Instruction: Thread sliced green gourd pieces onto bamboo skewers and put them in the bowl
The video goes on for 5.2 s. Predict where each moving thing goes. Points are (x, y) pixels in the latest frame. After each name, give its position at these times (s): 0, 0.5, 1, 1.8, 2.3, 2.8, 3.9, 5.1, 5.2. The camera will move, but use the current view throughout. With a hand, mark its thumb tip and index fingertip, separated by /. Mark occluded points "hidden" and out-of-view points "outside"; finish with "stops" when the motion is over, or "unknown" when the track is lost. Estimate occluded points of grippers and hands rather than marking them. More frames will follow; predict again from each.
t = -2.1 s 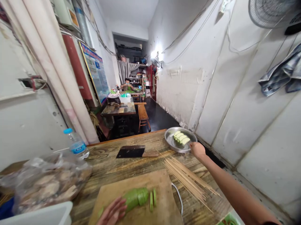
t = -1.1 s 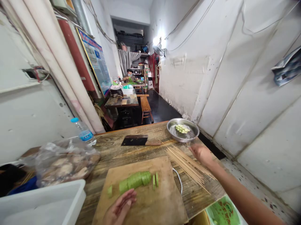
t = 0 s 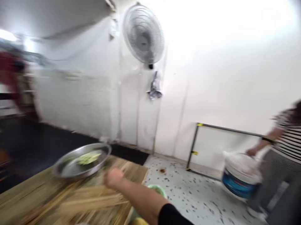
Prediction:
bamboo skewer: hidden hidden (84, 203) outside outside outside outside outside outside

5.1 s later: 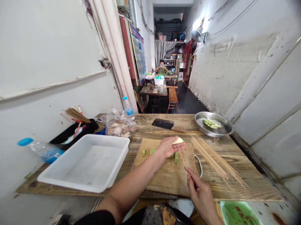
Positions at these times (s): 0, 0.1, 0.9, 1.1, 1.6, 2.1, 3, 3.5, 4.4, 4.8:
large half-moon gourd slice: (178, 141) (178, 140) (178, 141) (178, 141) (178, 141) (179, 142) (180, 143) (180, 146) (184, 152) (183, 154)
left hand: (177, 137)/(178, 137) (177, 137)/(178, 137) (178, 137)/(180, 137) (178, 137)/(180, 137) (178, 137)/(180, 137) (179, 138)/(180, 138) (179, 139)/(180, 139) (180, 141)/(181, 142) (183, 147)/(184, 147) (182, 147)/(185, 150)
right hand: (188, 177)/(185, 168) (189, 177)/(184, 168) (188, 176)/(185, 168) (188, 176)/(184, 168) (188, 176)/(184, 167) (189, 177)/(184, 168) (187, 174)/(183, 166) (186, 173)/(182, 165) (186, 169)/(182, 162) (186, 171)/(182, 168)

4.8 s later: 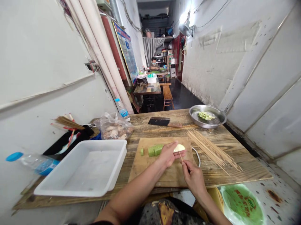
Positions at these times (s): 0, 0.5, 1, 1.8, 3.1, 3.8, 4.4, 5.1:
bamboo skewer: (182, 160) (180, 161) (195, 162) (188, 166) (199, 166) (180, 158) stops
large half-moon gourd slice: (179, 148) (180, 152) (194, 159) (187, 159) (200, 170) (184, 165) stops
half-moon gourd slice: hidden hidden hidden hidden (176, 151) (171, 138) stops
left hand: (178, 141)/(181, 144) (180, 147)/(181, 149) (182, 154)/(183, 150) (187, 150)/(188, 154) (179, 160)/(180, 149) (167, 134)/(173, 133) (167, 131)/(173, 132) (168, 131)/(174, 132)
right hand: (183, 163)/(180, 161) (182, 164)/(179, 167) (194, 165)/(191, 166) (190, 172)/(185, 171) (201, 176)/(196, 176) (186, 172)/(181, 172) stops

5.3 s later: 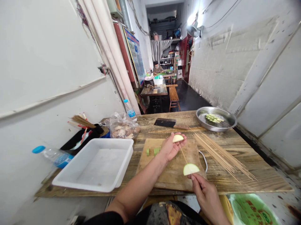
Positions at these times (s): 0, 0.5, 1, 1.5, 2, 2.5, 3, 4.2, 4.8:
bamboo skewer: (187, 162) (187, 162) (187, 162) (186, 160) (186, 159) (186, 156) (189, 153) (196, 163) (197, 162)
large half-moon gourd slice: (191, 169) (191, 170) (191, 169) (190, 166) (189, 165) (189, 161) (192, 158) (199, 170) (200, 170)
half-moon gourd slice: (178, 138) (178, 138) (179, 139) (180, 140) (181, 142) (185, 145) (189, 151) (196, 161) (196, 161)
small gourd end piece: hidden hidden hidden hidden hidden hidden hidden (178, 146) (183, 151)
left hand: (173, 132)/(180, 133) (173, 132)/(180, 133) (177, 134)/(181, 134) (179, 136)/(182, 136) (179, 138)/(183, 137) (183, 141)/(186, 141) (182, 143)/(185, 142) (179, 151)/(179, 141) (184, 157)/(185, 150)
right hand: (192, 178)/(187, 176) (193, 179)/(188, 176) (193, 177)/(187, 175) (191, 174)/(186, 175) (190, 172)/(185, 173) (190, 168)/(185, 170) (193, 164)/(189, 166) (200, 176)/(195, 177) (201, 177)/(196, 177)

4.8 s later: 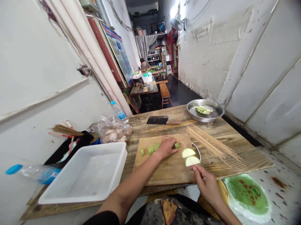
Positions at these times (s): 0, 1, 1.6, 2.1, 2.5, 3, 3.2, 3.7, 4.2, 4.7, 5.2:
bamboo skewer: (189, 154) (186, 156) (181, 155) (181, 154) (181, 155) (182, 154) (182, 153) (183, 153) (183, 153) (183, 152) (199, 151)
large half-moon gourd slice: (192, 161) (190, 163) (185, 163) (186, 162) (186, 163) (186, 162) (186, 162) (186, 161) (187, 160) (186, 160) (202, 158)
half-moon gourd slice: (189, 153) (186, 155) (181, 155) (181, 154) (181, 154) (181, 154) (182, 153) (183, 153) (183, 152) (183, 152) (198, 150)
small half-moon gourd slice: hidden (169, 134) (172, 135) (173, 135) (173, 135) (174, 136) (175, 136) (178, 137) (180, 141) (179, 143) (196, 144)
left hand: (178, 151)/(178, 144) (168, 133)/(172, 132) (169, 133)/(173, 132) (170, 134)/(173, 132) (171, 134)/(173, 132) (171, 134)/(174, 133) (172, 134)/(174, 133) (175, 135)/(177, 134) (178, 138)/(180, 138) (179, 141)/(180, 141) (169, 141)/(168, 134)
right hand: (194, 168)/(190, 169) (192, 170)/(188, 172) (187, 170)/(183, 171) (187, 169)/(183, 170) (186, 169)/(183, 170) (187, 169)/(182, 170) (187, 169)/(182, 169) (188, 167)/(183, 168) (187, 167)/(183, 170) (187, 166)/(183, 168) (202, 165)/(198, 165)

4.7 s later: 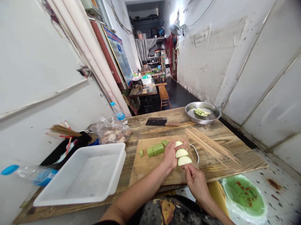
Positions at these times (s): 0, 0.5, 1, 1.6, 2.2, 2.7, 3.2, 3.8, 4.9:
bamboo skewer: (182, 153) (197, 152) (194, 154) (191, 155) (176, 158) (177, 157) (177, 158) (178, 157) (178, 155)
large half-moon gourd slice: (185, 161) (200, 158) (197, 161) (194, 161) (181, 165) (181, 164) stops
half-moon gourd slice: (182, 153) (197, 151) (193, 154) (191, 154) (176, 158) (176, 157) (177, 157) (177, 156) (178, 155)
small half-moon gourd slice: (178, 144) (194, 145) (191, 148) (188, 148) (172, 152) (172, 151) (173, 151) (174, 150) (175, 149)
half-moon gourd slice: hidden (168, 145) (167, 143) (165, 145) (165, 139) (166, 139) (167, 138) (169, 139) (173, 143)
left hand: (178, 142)/(179, 142) (168, 142)/(167, 135) (168, 147)/(166, 141) (167, 150)/(167, 138) (162, 135)/(167, 135) (162, 134)/(168, 134) (162, 134)/(168, 134) (167, 136)/(170, 135) (171, 139)/(176, 138)
right hand: (185, 166)/(181, 169) (200, 165)/(196, 165) (198, 168)/(194, 168) (195, 167)/(191, 168) (182, 173)/(179, 175) (182, 171)/(179, 173) stops

